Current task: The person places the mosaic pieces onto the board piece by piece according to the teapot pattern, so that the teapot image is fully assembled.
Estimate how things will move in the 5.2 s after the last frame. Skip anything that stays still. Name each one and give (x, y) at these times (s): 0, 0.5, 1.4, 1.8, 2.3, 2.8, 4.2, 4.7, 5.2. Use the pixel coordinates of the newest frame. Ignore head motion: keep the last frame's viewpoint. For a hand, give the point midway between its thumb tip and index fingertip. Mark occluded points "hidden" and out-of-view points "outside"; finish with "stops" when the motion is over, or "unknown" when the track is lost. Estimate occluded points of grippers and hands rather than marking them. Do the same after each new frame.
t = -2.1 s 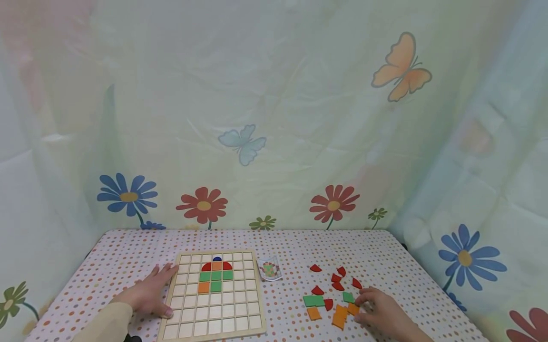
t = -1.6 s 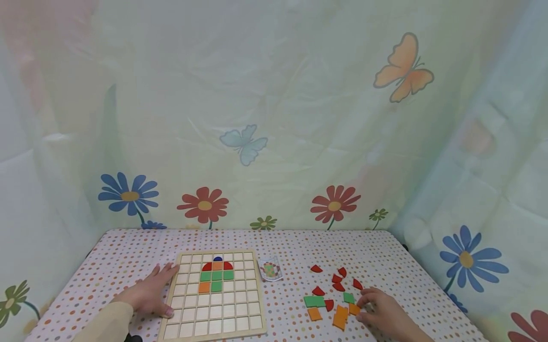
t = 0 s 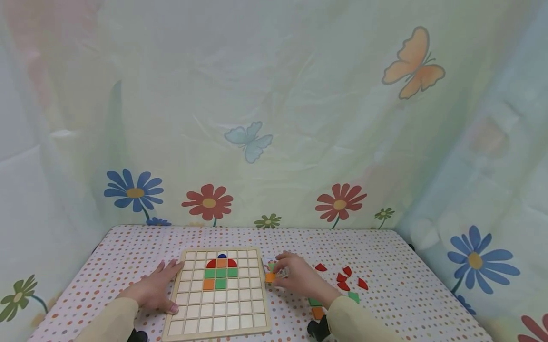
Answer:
orange square tile: (271, 277) (242, 281) (232, 283) stops
right hand: (284, 281) (257, 284) (247, 286) (247, 286) (247, 284) (247, 283) (337, 284) (336, 299) (337, 302)

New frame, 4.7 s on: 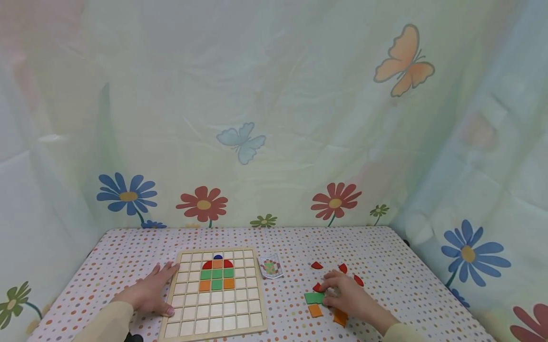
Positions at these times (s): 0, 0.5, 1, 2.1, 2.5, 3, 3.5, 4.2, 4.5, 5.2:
green square tile: (319, 297) (320, 298) (323, 297) (295, 289) (264, 289) (241, 291) (231, 293) stops
right hand: (333, 297) (333, 300) (337, 299) (309, 292) (279, 293) (254, 295) (245, 295) stops

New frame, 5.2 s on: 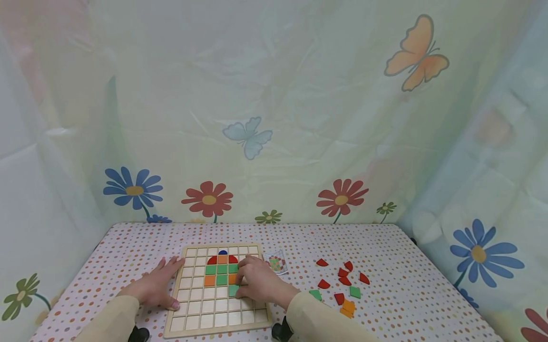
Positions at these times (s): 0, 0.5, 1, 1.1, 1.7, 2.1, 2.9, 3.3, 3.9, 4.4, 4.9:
green square tile: (355, 292) (355, 292) (355, 292) (355, 292) (355, 292) (355, 291) (355, 291) (355, 292) (353, 290) (313, 284) (261, 283)
right hand: (249, 294) (249, 294) (249, 291) (248, 291) (258, 287) (303, 278) (366, 291) (369, 295) (366, 294) (327, 287) (276, 288)

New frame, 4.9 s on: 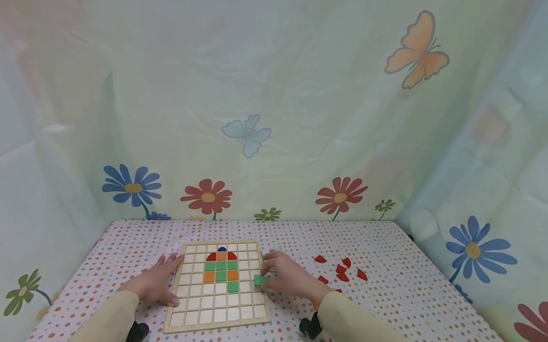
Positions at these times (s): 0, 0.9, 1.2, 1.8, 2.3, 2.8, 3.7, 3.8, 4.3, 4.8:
green square tile: (259, 279) (212, 287) (210, 288) stops
right hand: (274, 284) (228, 289) (225, 291) (223, 289) (223, 290) (233, 284) (321, 281) (326, 284) (327, 291) (326, 291)

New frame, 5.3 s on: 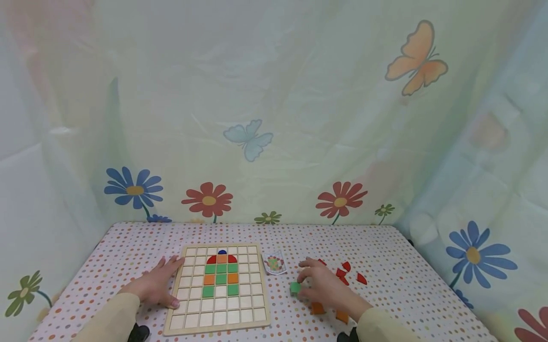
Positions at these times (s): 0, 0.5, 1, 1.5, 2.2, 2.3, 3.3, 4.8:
green square tile: (295, 288) (252, 292) (227, 300) (220, 302) stops
orange square tile: (319, 309) (319, 309) (319, 309) (319, 309) (319, 309) (319, 309) (319, 309) (292, 301)
right hand: (309, 292) (268, 296) (242, 303) (235, 306) (234, 304) (234, 303) (314, 288) (306, 304)

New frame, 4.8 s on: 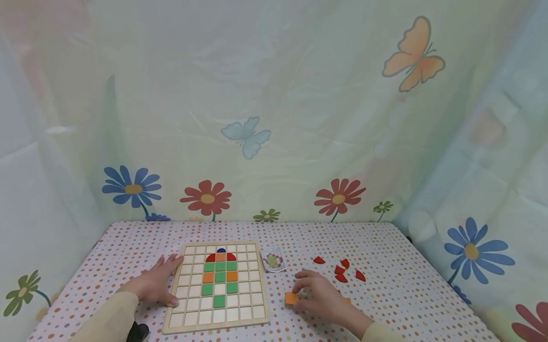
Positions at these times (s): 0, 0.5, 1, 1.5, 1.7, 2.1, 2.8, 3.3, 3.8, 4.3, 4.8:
orange square tile: (291, 298) (252, 299) (234, 299) stops
right hand: (304, 302) (266, 302) (248, 302) (247, 302) (247, 301) (247, 302) (259, 299) (299, 293) (345, 294) (357, 305) (358, 304)

